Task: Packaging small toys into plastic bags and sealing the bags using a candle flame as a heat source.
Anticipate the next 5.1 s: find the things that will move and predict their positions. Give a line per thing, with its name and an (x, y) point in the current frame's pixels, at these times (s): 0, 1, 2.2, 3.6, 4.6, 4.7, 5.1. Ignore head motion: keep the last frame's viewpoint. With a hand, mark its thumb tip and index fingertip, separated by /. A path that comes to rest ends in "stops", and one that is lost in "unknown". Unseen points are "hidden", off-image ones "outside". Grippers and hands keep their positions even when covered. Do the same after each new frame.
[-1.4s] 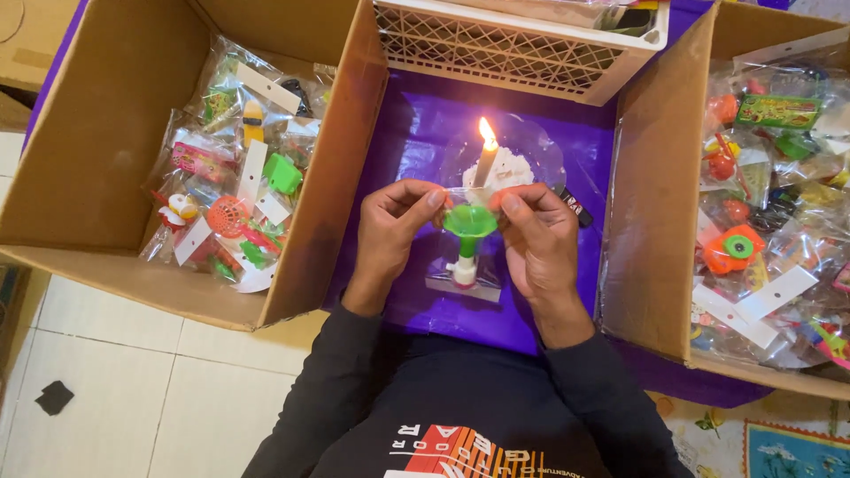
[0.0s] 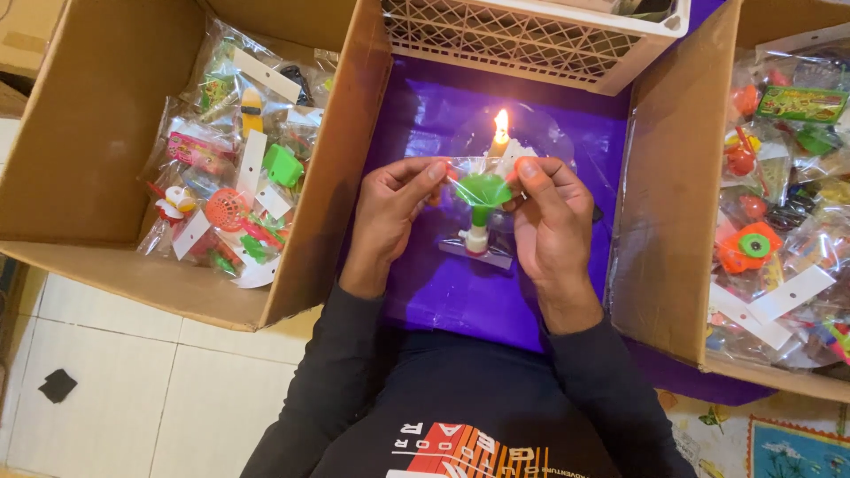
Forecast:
clear plastic bag with green and white toy trumpet: (478, 210) (474, 209) (500, 209) (509, 248) (509, 239) (514, 241) (507, 229)
left hand: (444, 166)/(446, 161) (442, 142)/(448, 151) (471, 143)/(477, 154) (494, 225)/(490, 221) (483, 203)/(484, 202) (489, 207)/(489, 204) (483, 199)/(484, 193)
right hand: (523, 163)/(520, 168) (527, 157)/(527, 165) (560, 159)/(560, 168) (526, 257)/(542, 202) (564, 226)/(560, 187) (562, 216)/(554, 223) (561, 220)/(547, 209)

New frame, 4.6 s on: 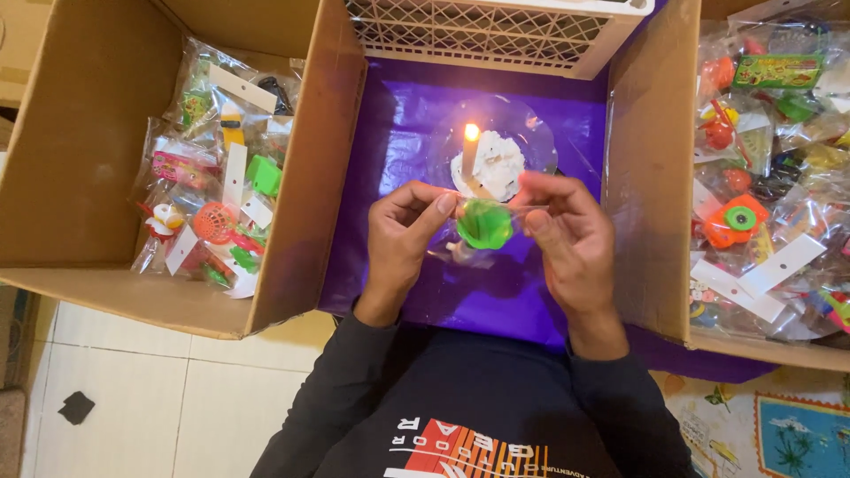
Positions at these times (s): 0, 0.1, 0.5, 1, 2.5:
left hand: (453, 196)/(456, 195) (459, 199)/(461, 196) (454, 191)/(456, 185) (472, 211)/(473, 196) (479, 232)/(474, 218)
right hand: (532, 212)/(529, 173) (533, 203)/(527, 210) (532, 206)/(519, 197) (510, 207)/(512, 201) (500, 235)/(509, 229)

